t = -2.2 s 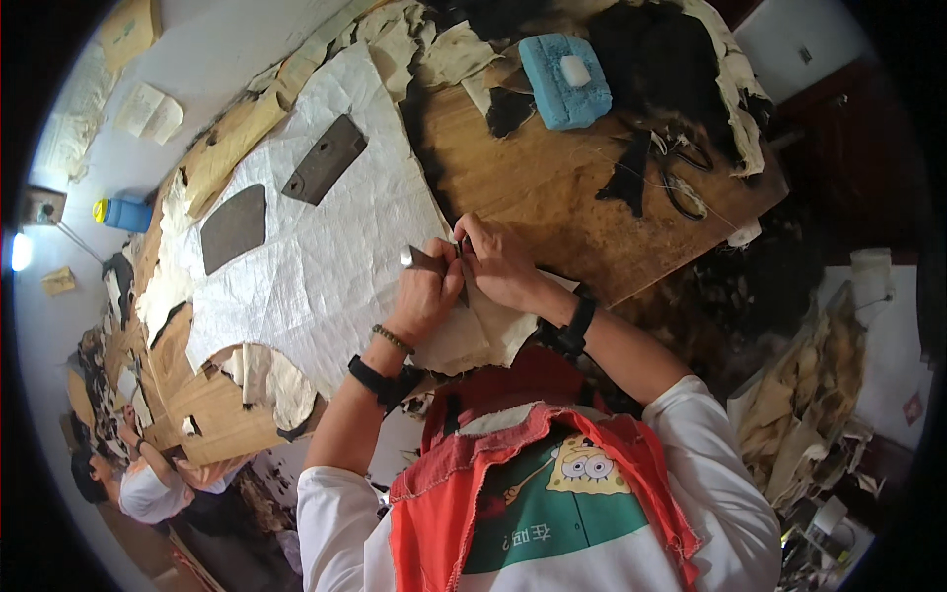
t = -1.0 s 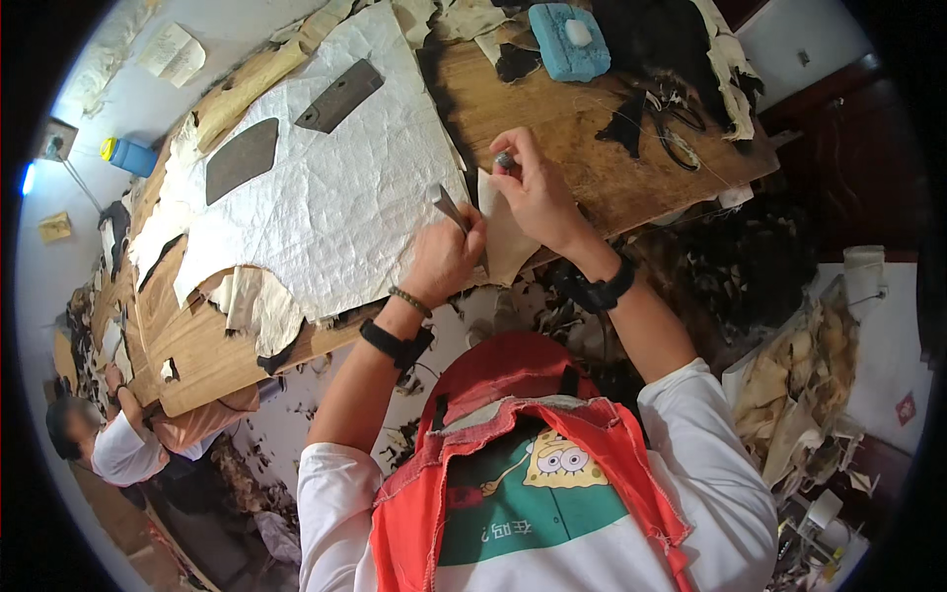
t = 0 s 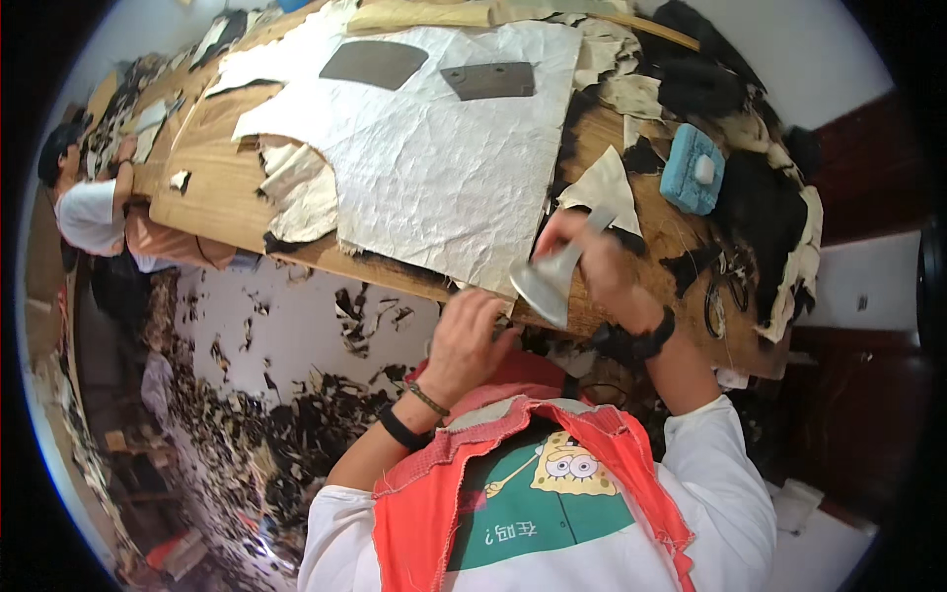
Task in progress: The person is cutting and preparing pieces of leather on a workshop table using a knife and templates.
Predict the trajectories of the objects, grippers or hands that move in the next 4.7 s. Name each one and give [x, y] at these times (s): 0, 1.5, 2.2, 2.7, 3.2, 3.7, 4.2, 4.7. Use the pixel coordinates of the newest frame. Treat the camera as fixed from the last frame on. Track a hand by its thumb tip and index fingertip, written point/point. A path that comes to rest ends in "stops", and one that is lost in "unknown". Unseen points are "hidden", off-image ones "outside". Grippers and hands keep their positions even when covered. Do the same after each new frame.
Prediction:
metal leather knife with wide blade: [555, 271] [502, 251] [591, 260] [471, 189] [442, 94] [403, 115] [289, 114] [285, 119]
white pattern sheet with orange underside: [436, 155] [436, 155] [445, 133] [433, 122] [404, 120] stops
small narrow leather scrap: [488, 299] [505, 341] hidden hidden hidden hidden hidden hidden
left hand: [517, 337]/[506, 301] [479, 330]/[480, 320] [452, 204]/[432, 156] [453, 270]/[441, 229] [266, 187]/[264, 195] [281, 132]/[281, 148] [283, 152]/[285, 158] [283, 154]/[283, 155]
right hand: [547, 247]/[538, 250] [483, 264]/[472, 265] [576, 271]/[548, 257] [479, 207]/[457, 184] [429, 70]/[414, 74] [384, 105]/[379, 114] [280, 119]/[276, 127] [275, 135]/[274, 139]

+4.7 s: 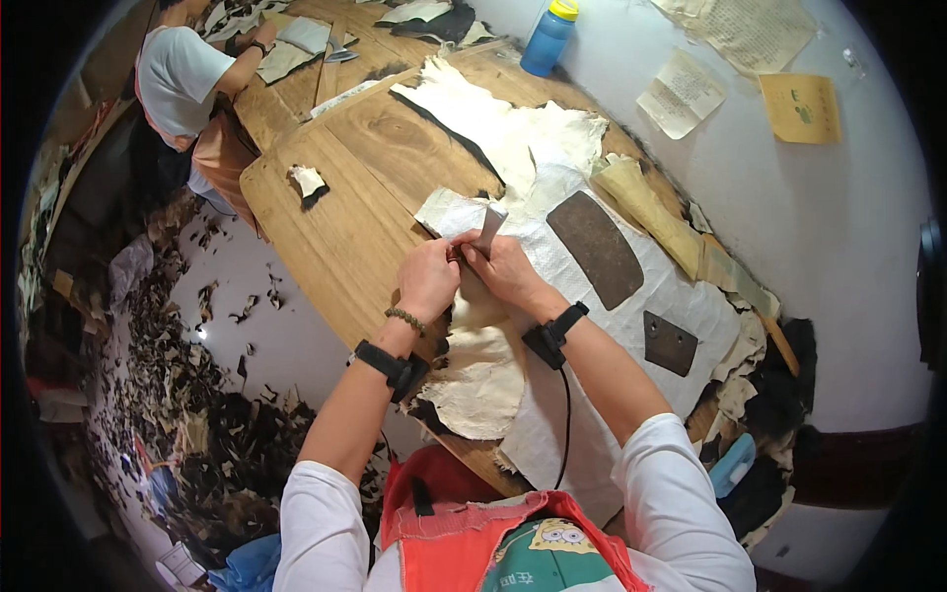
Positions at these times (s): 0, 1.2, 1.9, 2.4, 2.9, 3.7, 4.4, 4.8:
metal leather knife with wide blade: [485, 237] [531, 280] [689, 521] [631, 453] [567, 322] [547, 296] [588, 431] [592, 425]
white pattern sheet with orange underside: [592, 329] [592, 329] [595, 339] [608, 289] stops
wrinkled cream hide piece with ragged furry edge: [476, 363] [483, 369] [497, 372] [497, 372] [508, 386] [514, 408] [564, 425] [543, 408]
left hand: [451, 262]/[447, 259] [466, 240]/[463, 239] [579, 370]/[581, 369] [556, 374]/[558, 370] [501, 322]/[497, 303] [514, 327]/[511, 323] [527, 357]/[535, 343] [541, 437]/[561, 418]
right hand: [464, 247]/[457, 244] [508, 289]/[504, 284] [679, 510]/[655, 497] [610, 443]/[590, 439] [540, 323]/[528, 320] [519, 310]/[514, 311] [564, 429]/[555, 421] [561, 429]/[555, 421]

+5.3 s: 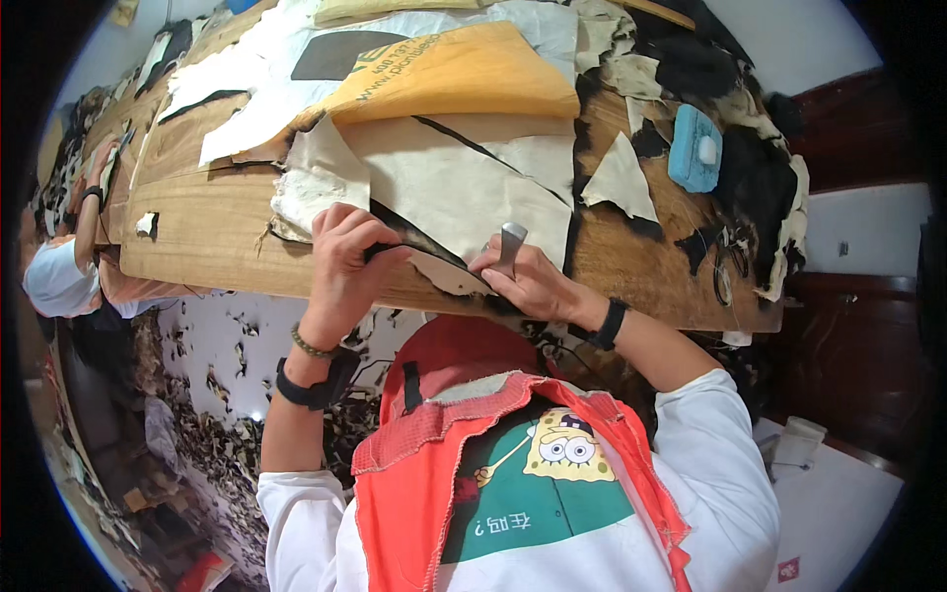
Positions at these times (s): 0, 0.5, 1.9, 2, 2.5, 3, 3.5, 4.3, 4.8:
metal leather knife with wide blade: [507, 255] [590, 196] [600, 227] [600, 227] [600, 227] [610, 235] [605, 243] [592, 202] [635, 237]
white pattern sheet with orange underside: [407, 81] [407, 81] [407, 81] [407, 81] [426, 72] [451, 145] [447, 111] [432, 65] [432, 65]
wrinkled cream hide piece with ragged furry edge: [323, 189] [365, 205] [344, 213] [343, 210] [348, 226] stops
left hand: [401, 251]/[388, 243] [354, 176]/[363, 156] [414, 310]/[435, 252] [414, 310]/[435, 251] [364, 72]/[364, 83] [359, 252]/[408, 237] [387, 128]/[387, 135] [441, 311]/[476, 256] [428, 306]/[462, 245]
right hand: [490, 273]/[480, 267] [584, 215]/[585, 194] [500, 299]/[508, 322] [513, 299]/[521, 323] [591, 226]/[589, 209] [608, 252]/[617, 238] [599, 258]/[608, 253] [590, 213]/[594, 206] [670, 266]/[669, 267]

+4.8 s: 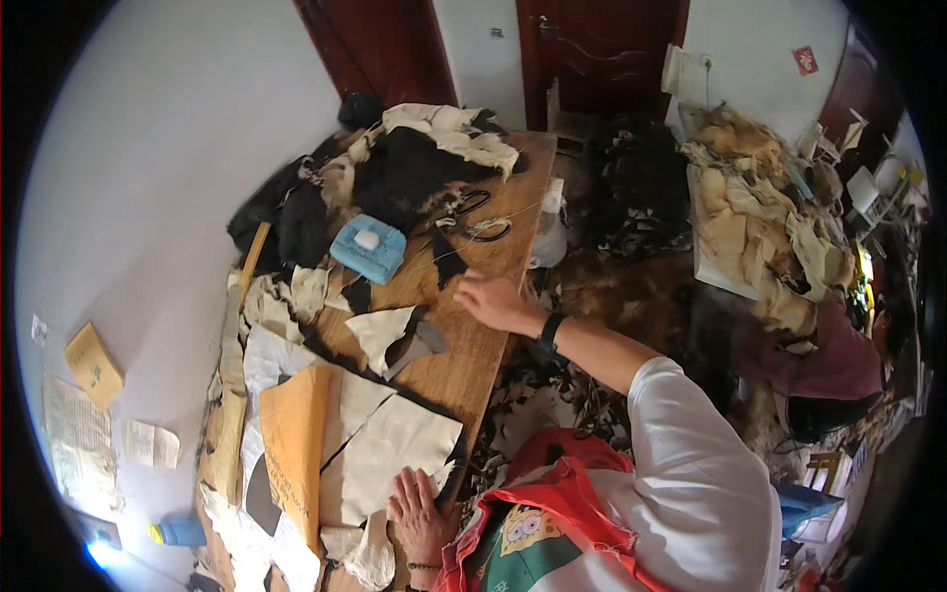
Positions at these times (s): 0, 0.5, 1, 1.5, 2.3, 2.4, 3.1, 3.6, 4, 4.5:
needle with long white thread: [503, 221] [541, 208] [603, 226] [677, 384] [721, 507] [721, 512] [727, 588] outside outside outside
left hand: [461, 507]/[417, 473] [446, 511]/[408, 486] [463, 428]/[448, 401] [644, 410]/[657, 343] [604, 314]/[603, 328] [601, 308]/[600, 319] [649, 353]/[645, 356] [658, 390]/[654, 378] outside outside
right hand: [459, 297]/[463, 294] [556, 193]/[556, 192] [629, 189]/[623, 192] [771, 389]/[759, 392] outside unknown

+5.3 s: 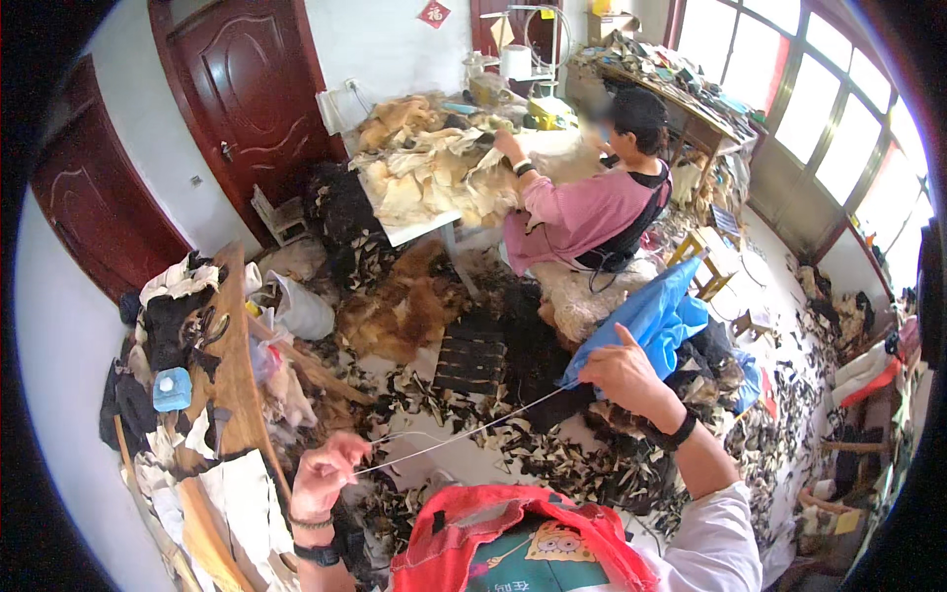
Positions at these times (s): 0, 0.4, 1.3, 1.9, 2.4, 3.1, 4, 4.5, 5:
needle with long white thread: [466, 434] [392, 399] [232, 416] hidden hidden hidden hidden hidden [306, 321]
large black fur pelt with cream backing: [178, 308] [178, 308] [178, 308] [178, 308] [164, 304] [180, 179] [355, 154] [462, 183] [463, 187]
left hand: [346, 479]/[350, 483] [243, 457]/[252, 461] [175, 506]/[182, 505] [204, 481]/[202, 471] [207, 473]/[208, 466] [198, 451]/[202, 457] unknown
right hand: [593, 384]/[585, 382] [521, 342]/[521, 342] [290, 343]/[300, 348] [175, 313]/[178, 293] [156, 302]/[161, 304] [181, 125]/[173, 137] [398, 83]/[374, 92] [458, 224]/[469, 231] [473, 221]/[492, 225]

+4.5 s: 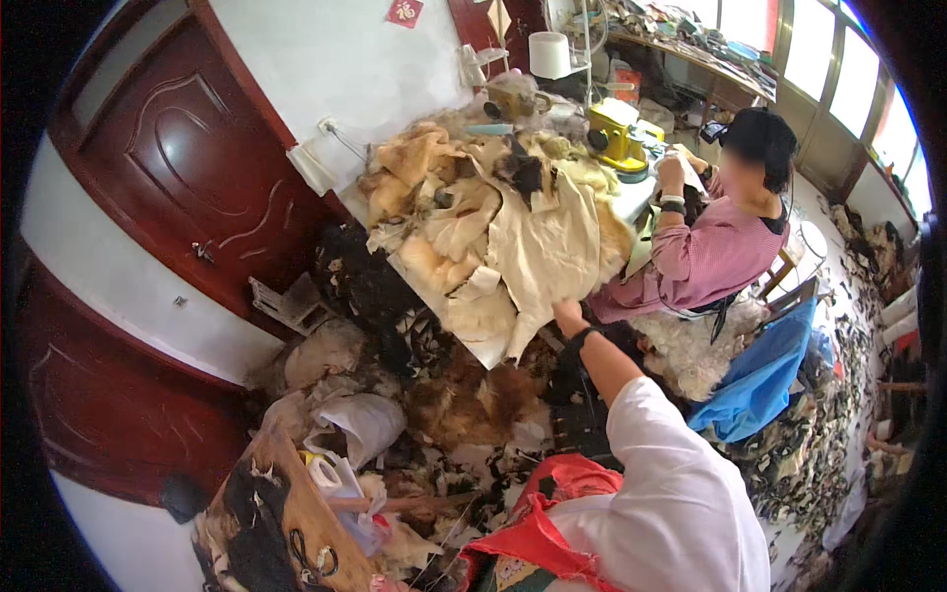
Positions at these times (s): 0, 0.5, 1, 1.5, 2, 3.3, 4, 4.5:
needle with long white thread: hidden [457, 548] [471, 521] [478, 501] hidden outside outside outside
large black fur pelt with cream backing: [540, 244] [546, 252] [539, 252] [553, 180] [532, 239] stops
right hand: [547, 298]/[557, 299] [569, 294]/[586, 288] [542, 227]/[545, 236] [561, 216]/[567, 220] [537, 313]/[531, 306] outside outside outside

